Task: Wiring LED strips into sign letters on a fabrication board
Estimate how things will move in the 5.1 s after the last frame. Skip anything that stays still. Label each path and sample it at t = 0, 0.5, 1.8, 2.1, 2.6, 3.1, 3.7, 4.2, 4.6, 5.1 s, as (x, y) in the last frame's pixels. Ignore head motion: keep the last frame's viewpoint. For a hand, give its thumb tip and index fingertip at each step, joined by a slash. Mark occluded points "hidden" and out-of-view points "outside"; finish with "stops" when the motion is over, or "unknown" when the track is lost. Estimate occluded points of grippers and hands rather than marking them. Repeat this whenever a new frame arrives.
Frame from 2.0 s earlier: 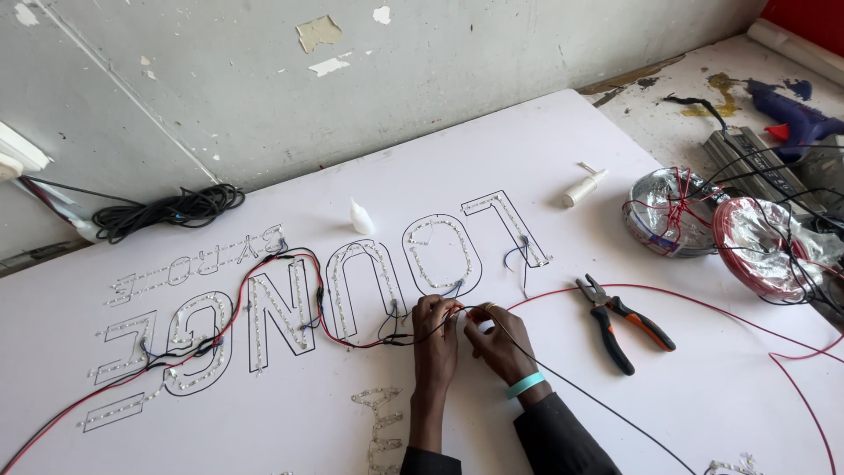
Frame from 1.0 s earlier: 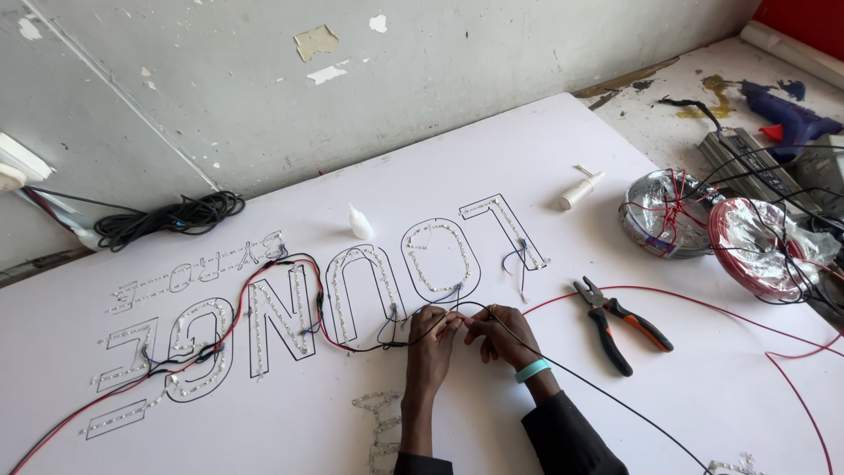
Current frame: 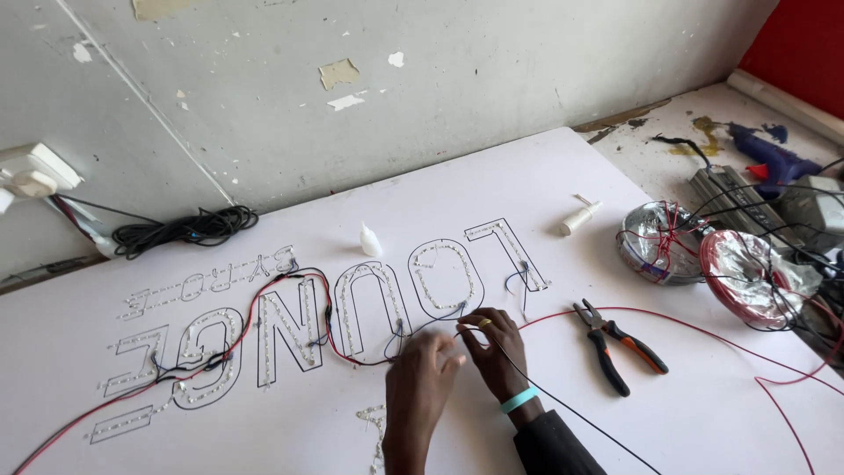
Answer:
long black wire: (541, 388) (531, 328) (468, 316) (468, 320) (462, 327) (474, 326) (466, 322) (507, 372) (470, 327) (464, 323)
long red wire: (630, 309) (604, 307) stops
left hand: (459, 366)/(453, 358) (428, 315)/(438, 311) (453, 327)/(461, 323) (455, 326)/(461, 326) (464, 332)/(461, 331) (460, 332)/(466, 328) (453, 328)/(464, 329) (463, 333)/(469, 322) (450, 328)/(462, 330) (458, 331)/(461, 331)
right hand: (460, 327)/(460, 321) (442, 334)/(439, 329) (469, 309)/(473, 317) (468, 313)/(475, 322) (464, 318)/(471, 326) (472, 312)/(474, 324) (468, 327)/(474, 331) (472, 320)/(481, 333) (468, 332)/(474, 329) (474, 322)/(480, 328)

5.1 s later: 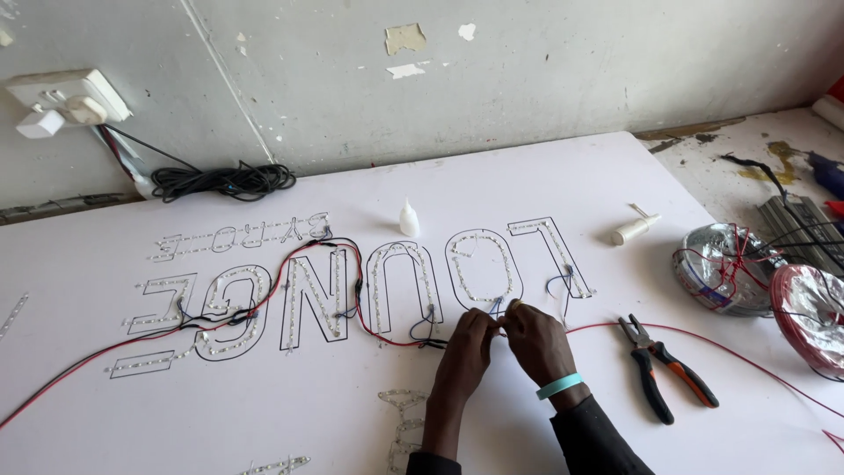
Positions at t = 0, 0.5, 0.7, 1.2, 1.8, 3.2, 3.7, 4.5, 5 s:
long black wire: (500, 321) (544, 381) (549, 382) (499, 324) (501, 327) (508, 324) (497, 323) stops

